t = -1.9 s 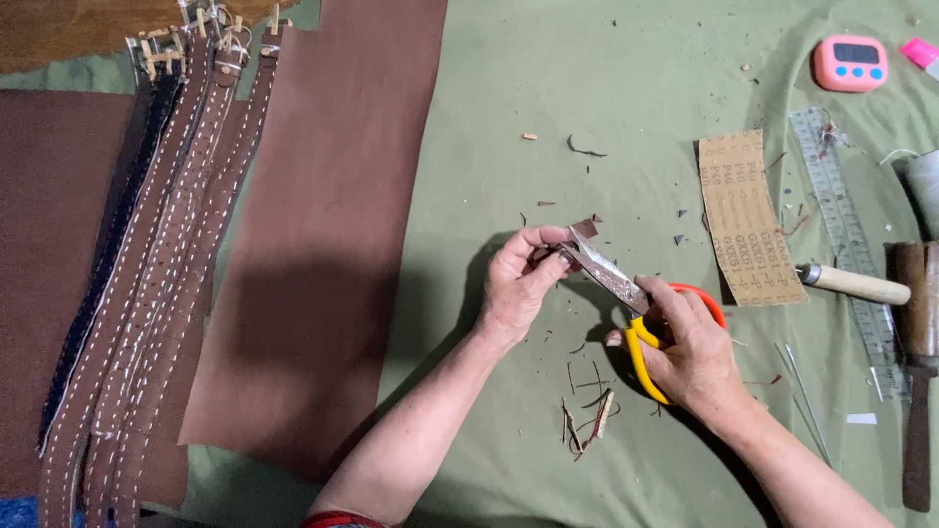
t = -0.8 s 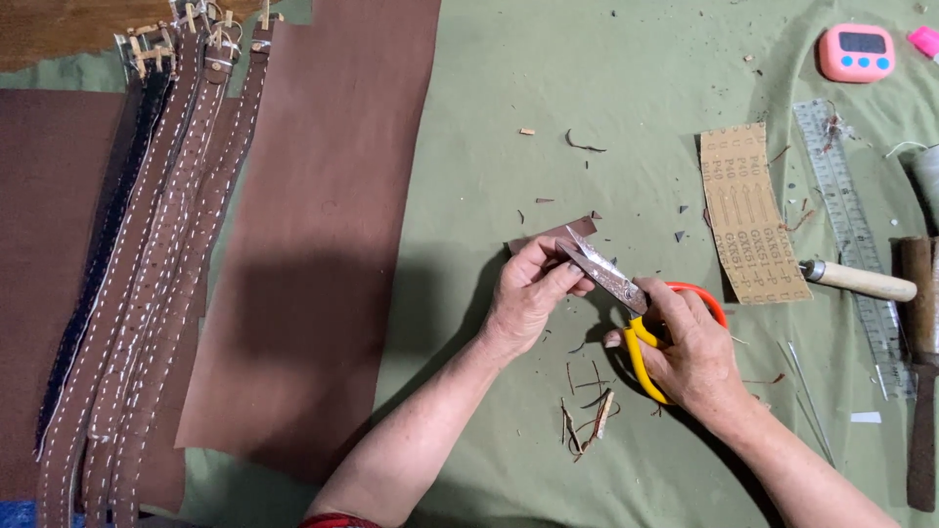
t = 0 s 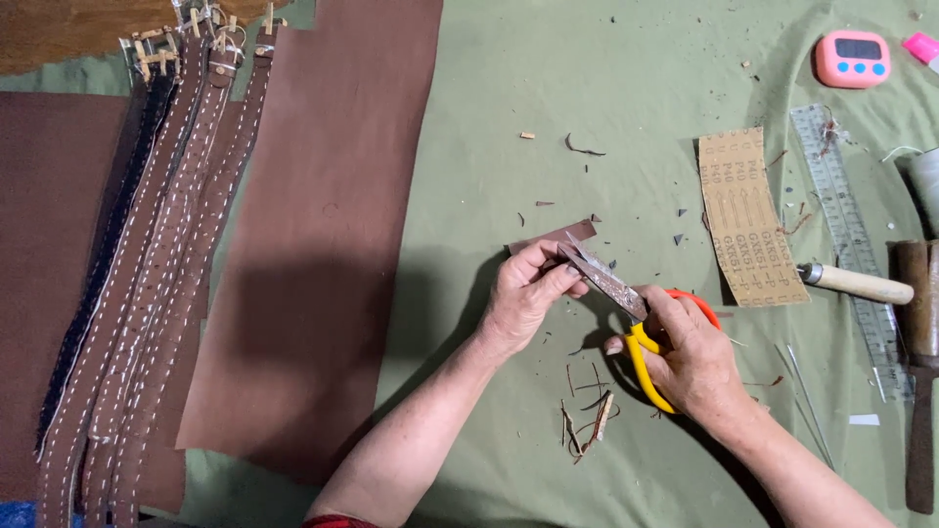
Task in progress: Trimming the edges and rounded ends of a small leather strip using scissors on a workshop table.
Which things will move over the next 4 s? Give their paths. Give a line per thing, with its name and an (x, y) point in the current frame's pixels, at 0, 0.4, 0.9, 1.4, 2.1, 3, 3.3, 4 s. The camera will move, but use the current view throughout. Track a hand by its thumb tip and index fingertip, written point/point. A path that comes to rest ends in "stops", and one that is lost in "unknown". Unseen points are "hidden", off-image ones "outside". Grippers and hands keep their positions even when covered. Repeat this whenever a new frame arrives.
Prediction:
scissors with yellow and orange handles: (634, 305) (634, 307) (634, 307) (632, 308) (633, 308) (638, 306) (656, 293) (636, 300)
small brown leather piece with rounded ends: (562, 263) (562, 262) (559, 260) (558, 261) (556, 259) (551, 252) (546, 239) (550, 250)
left hand: (577, 267)/(577, 258) (581, 269)/(579, 258) (575, 262)/(577, 254) (573, 264)/(574, 255) (576, 263)/(577, 254) (568, 257)/(569, 244) (550, 240)/(555, 219) (569, 253)/(570, 235)
right hand: (607, 341)/(633, 296) (610, 345)/(635, 292) (607, 346)/(634, 292) (612, 347)/(635, 292) (611, 346)/(635, 297) (618, 341)/(640, 295) (625, 328)/(659, 281) (616, 338)/(640, 284)

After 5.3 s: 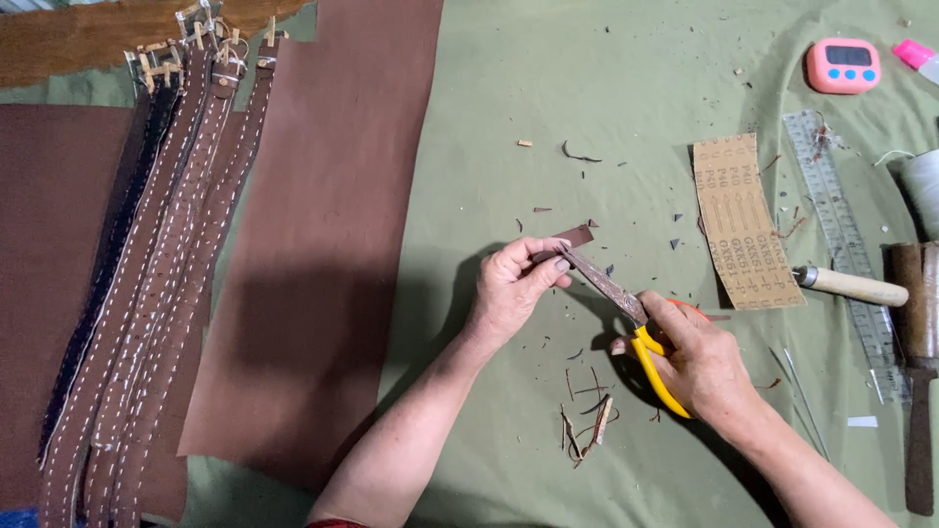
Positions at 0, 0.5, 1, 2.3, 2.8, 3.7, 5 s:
scissors with yellow and orange handles: (634, 309) (648, 295) (641, 303) (632, 314) stops
small brown leather piece with rounded ends: (547, 258) (542, 253) (554, 250) (567, 276) stops
left hand: (565, 261)/(566, 246) (555, 252)/(553, 237) (553, 253)/(550, 237) (571, 274)/(576, 269) (572, 274)/(577, 273) (573, 273)/(578, 271) (568, 263)/(571, 258)
right hand: (620, 342)/(631, 302) (622, 334)/(651, 288) (610, 337)/(640, 285) (610, 352)/(633, 304) (610, 352)/(633, 304) (610, 355)/(633, 304) (607, 354)/(638, 297)

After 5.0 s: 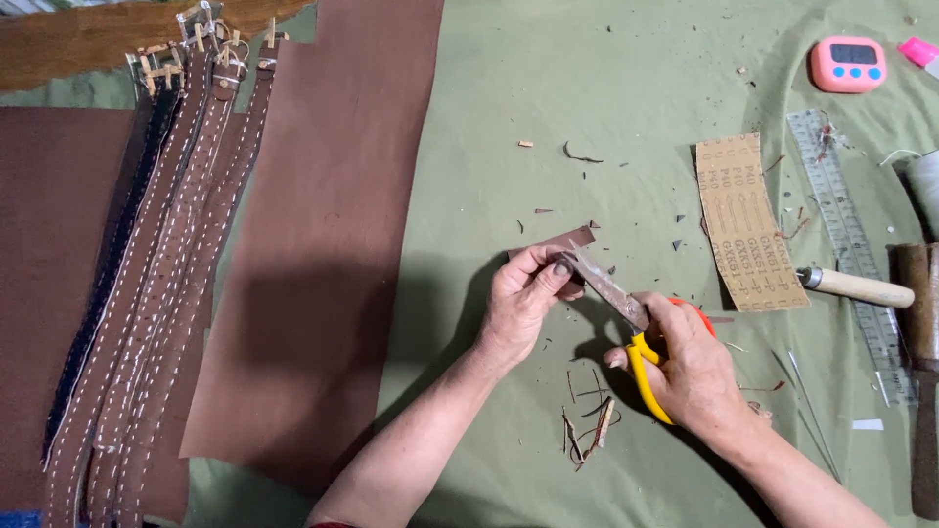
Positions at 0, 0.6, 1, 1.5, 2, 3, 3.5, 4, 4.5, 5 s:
scissors with yellow and orange handles: (635, 315) (634, 315) (633, 315) (632, 318) (631, 317) (656, 309) (645, 306) (641, 307) stops
small brown leather piece with rounded ends: (566, 271) (571, 279) (572, 282) (570, 282) (570, 283) (572, 268) (566, 260) (560, 257) stops
left hand: (566, 261)/(570, 256) (572, 269)/(577, 263) (572, 269)/(576, 267) (573, 269)/(576, 269) (571, 272)/(574, 268) (566, 262)/(572, 255) (555, 258)/(557, 246) stops

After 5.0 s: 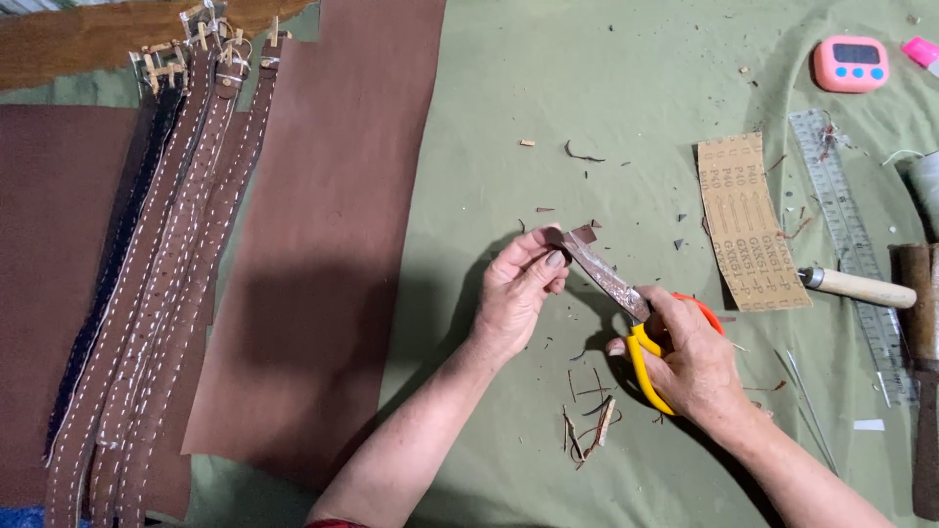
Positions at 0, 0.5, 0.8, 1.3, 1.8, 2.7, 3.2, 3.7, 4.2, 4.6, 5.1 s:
left hand: (557, 254)/(555, 235) (564, 260)/(561, 244) (564, 264)/(563, 245) (567, 268)/(567, 243) (566, 266)/(565, 243) (568, 267)/(568, 242) (568, 270)/(567, 247) (570, 271)/(570, 249) (572, 278)/(568, 256) (573, 276)/(570, 256) (567, 269)/(554, 259)
right hand: (611, 341)/(637, 288) (612, 345)/(634, 295) (612, 345)/(631, 296) (612, 349)/(634, 304) (610, 352)/(642, 302) (608, 352)/(635, 301) (608, 351)/(633, 302) (608, 356)/(636, 305) (605, 358)/(635, 316) (607, 354)/(638, 326) (607, 357)/(634, 314)

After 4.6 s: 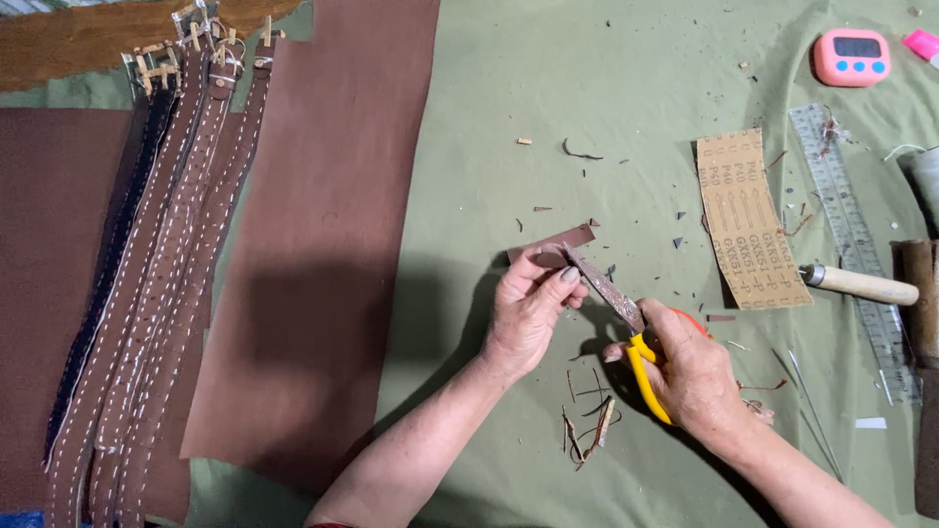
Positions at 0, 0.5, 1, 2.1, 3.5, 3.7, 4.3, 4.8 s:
scissors with yellow and orange handles: (631, 317) (635, 316) (634, 314) (632, 316) (685, 290) (672, 296) (702, 273) (662, 303)
small brown leather piece with rounded ends: (549, 258) (546, 255) (549, 255) (548, 254) (609, 293) (632, 317) (644, 305) (564, 265)
left hand: (571, 276)/(568, 256) (565, 269)/(552, 259) (570, 270)/(556, 257) (565, 270)/(555, 253) (600, 298)/(598, 301) (618, 321)/(621, 315) (645, 340)/(628, 296) (561, 263)/(565, 251)
right hand: (607, 353)/(638, 325) (607, 357)/(634, 313) (610, 357)/(637, 305) (608, 357)/(638, 325) (652, 324)/(684, 272) (643, 333)/(670, 279) (656, 317)/(674, 274) (631, 349)/(649, 287)

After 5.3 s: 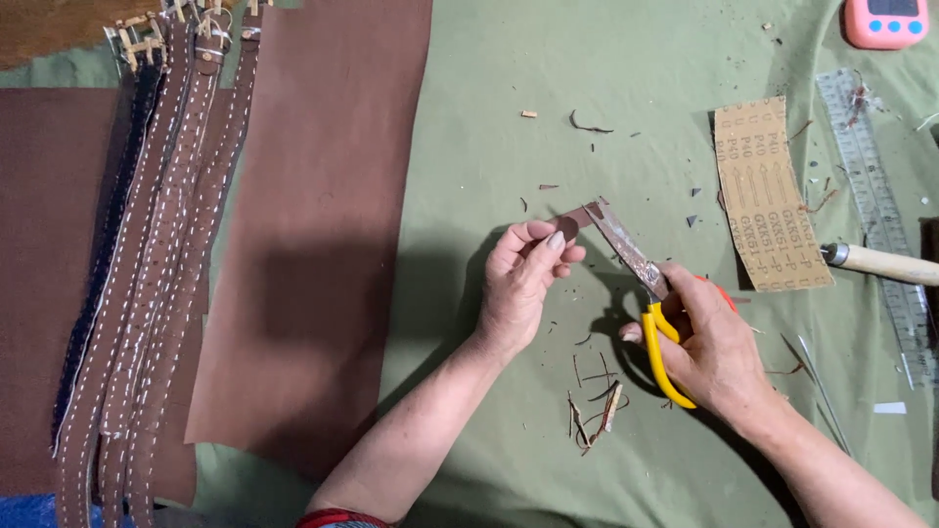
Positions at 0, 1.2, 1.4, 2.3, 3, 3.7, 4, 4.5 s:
scissors with yellow and orange handles: (653, 285) (639, 293) (644, 293) (648, 288) (686, 233) (647, 230) (680, 213) (677, 214)
small brown leather piece with rounded ends: (563, 230) (571, 240) (575, 242) (570, 239) (576, 240) (603, 261) (615, 255) (614, 256)
left hand: (557, 241)/(554, 234) (572, 251)/(575, 247) (569, 249)/(576, 247) (563, 247)/(564, 227) (581, 253)/(574, 223) (599, 271)/(593, 230) (604, 275)/(598, 241) (609, 273)/(609, 258)
right hand: (625, 334)/(651, 299) (615, 336)/(641, 276) (615, 337)/(647, 270) (615, 334)/(651, 270) (646, 283)/(662, 226) (616, 272)/(635, 213) (627, 257)/(650, 206) (627, 258)/(650, 207)

